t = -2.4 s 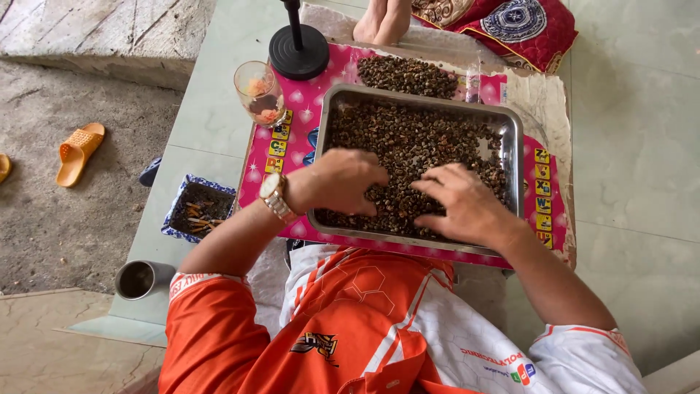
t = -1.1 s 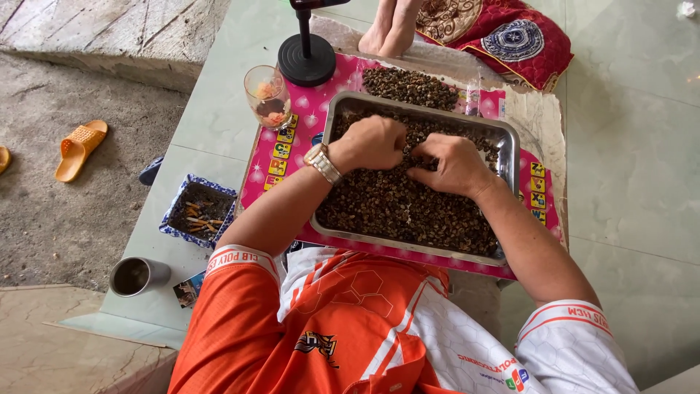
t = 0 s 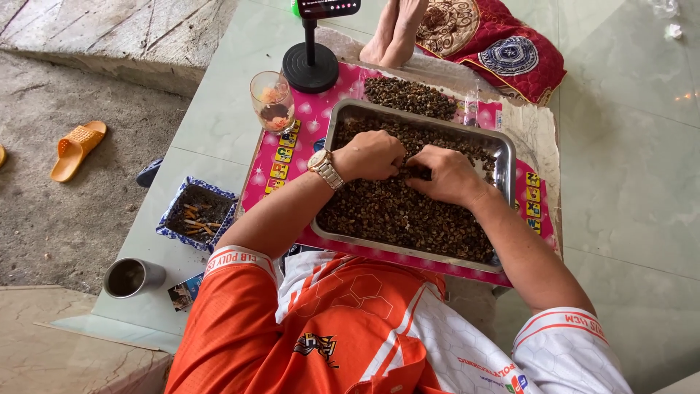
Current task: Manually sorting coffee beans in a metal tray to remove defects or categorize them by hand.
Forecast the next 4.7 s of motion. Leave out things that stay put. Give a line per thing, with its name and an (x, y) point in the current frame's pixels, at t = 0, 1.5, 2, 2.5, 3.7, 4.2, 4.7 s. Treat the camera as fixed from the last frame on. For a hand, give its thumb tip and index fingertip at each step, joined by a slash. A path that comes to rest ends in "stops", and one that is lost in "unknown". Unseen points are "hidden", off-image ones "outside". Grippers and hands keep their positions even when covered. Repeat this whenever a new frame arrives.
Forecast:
left hand: (398, 167)/(387, 168) (399, 172)/(391, 170) (403, 157)/(397, 159) (404, 156)/(396, 157) (395, 169)/(394, 170) (397, 168)/(401, 170) (390, 189)/(389, 183)
right hand: (412, 180)/(411, 163) (414, 180)/(414, 166) (411, 174)/(413, 170) (406, 181)/(413, 171) (410, 179)/(419, 165) (412, 178)/(421, 166) (404, 189)/(411, 182)

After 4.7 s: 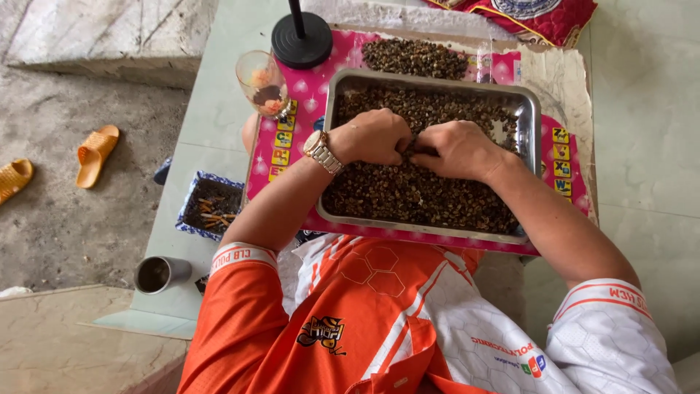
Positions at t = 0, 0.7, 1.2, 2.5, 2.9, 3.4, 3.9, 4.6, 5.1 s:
left hand: (397, 160)/(395, 154) (404, 156)/(407, 143) (401, 99)/(406, 107) (406, 116)/(402, 122) (390, 141)/(387, 143) (412, 85)/(408, 102) (406, 42)/(401, 57) (376, 64)/(370, 68) (377, 68)/(368, 71)
right hand: (413, 159)/(421, 150) (418, 136)/(417, 130) (450, 112)/(437, 119) (430, 120)/(429, 126) (418, 158)/(419, 153) (445, 100)/(432, 111) (449, 65)/(450, 46) (502, 97)/(504, 90) (524, 96)/(519, 79)

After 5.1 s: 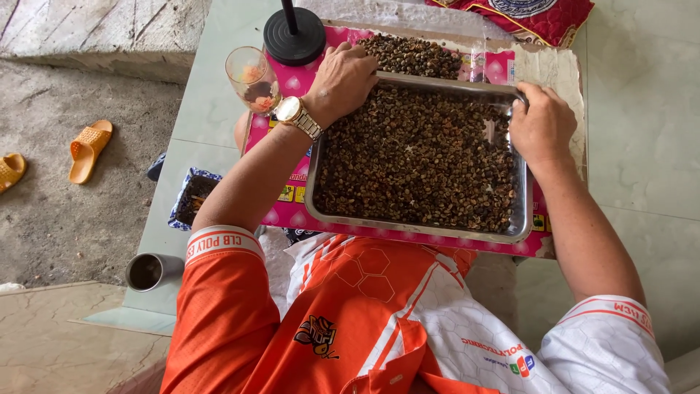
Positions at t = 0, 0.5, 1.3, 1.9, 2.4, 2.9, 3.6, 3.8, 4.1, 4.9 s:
left hand: (375, 74)/(367, 77) (380, 82)/(368, 76) (383, 82)/(375, 87) (381, 86)/(379, 88) (406, 163)/(405, 154) (402, 151)/(399, 157) (400, 155)/(392, 158) (409, 134)/(408, 138) (401, 127)/(407, 126) (405, 97)/(404, 111)
right hand: (523, 102)/(519, 85) (524, 94)/(518, 80) (457, 89)/(462, 84) (456, 92)/(457, 85) (419, 165)/(428, 144) (435, 140)/(438, 138) (425, 163)/(424, 159) (431, 146)/(433, 145) (453, 129)/(448, 128) (431, 126)/(438, 130)

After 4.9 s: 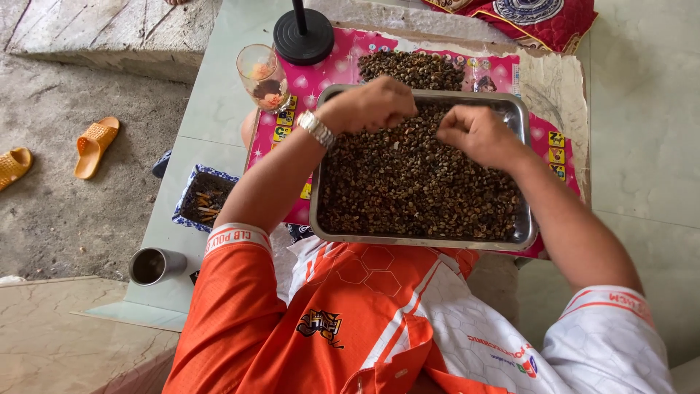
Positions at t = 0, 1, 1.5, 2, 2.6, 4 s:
left hand: (411, 104)/(409, 118) (329, 281)/(329, 276) (327, 276)/(316, 282) (299, 293)/(283, 305) (269, 311)/(254, 319) (190, 179)/(178, 181)
right hand: (436, 133)/(442, 138) (508, 321)/(516, 329) (475, 303)/(465, 310) (469, 305)/(463, 312) (481, 333)/(480, 340) (532, 310)/(515, 305)

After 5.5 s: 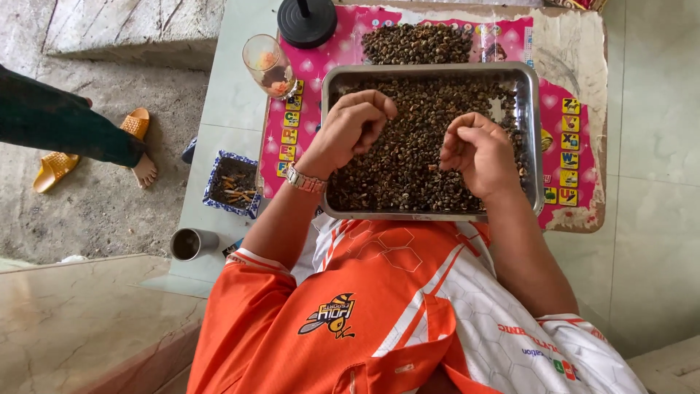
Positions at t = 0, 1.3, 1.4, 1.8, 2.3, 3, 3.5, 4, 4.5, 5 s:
left hand: (375, 114)/(392, 112) (389, 88)/(386, 99) (398, 30)/(393, 57) (403, 69)/(401, 70) (395, 181)/(395, 175) (390, 88)/(405, 95) (393, 107)/(382, 93) (383, 186)/(384, 180) (381, 159)/(388, 145) (383, 174)/(374, 166)
right hand: (463, 129)/(454, 128) (431, 108)/(435, 125) (442, 43)/(454, 72) (452, 46)/(446, 44) (419, 185)/(420, 177) (479, 68)/(446, 78) (440, 97)/(447, 81) (407, 195)/(408, 178) (444, 148)/(436, 149) (413, 177)/(417, 183)

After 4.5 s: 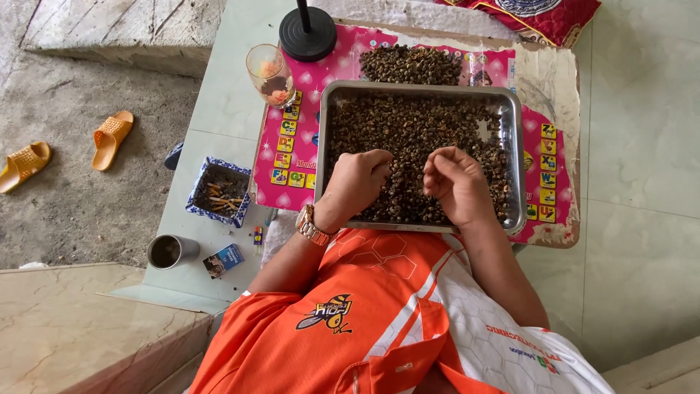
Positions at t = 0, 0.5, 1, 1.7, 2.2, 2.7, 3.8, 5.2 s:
left hand: (383, 164)/(389, 153) (383, 179)/(375, 172) (390, 181)/(384, 183) (386, 193)/(385, 190) (381, 172)/(395, 176) (392, 199)/(386, 199) (381, 175)/(398, 172) (382, 210)/(368, 200)
right hand: (441, 158)/(433, 159) (412, 182)/(415, 188) (402, 186)/(409, 189) (406, 199)/(403, 188) (446, 179)/(443, 179) (424, 175)/(420, 188) (445, 162)/(443, 182) (407, 208)/(407, 198)

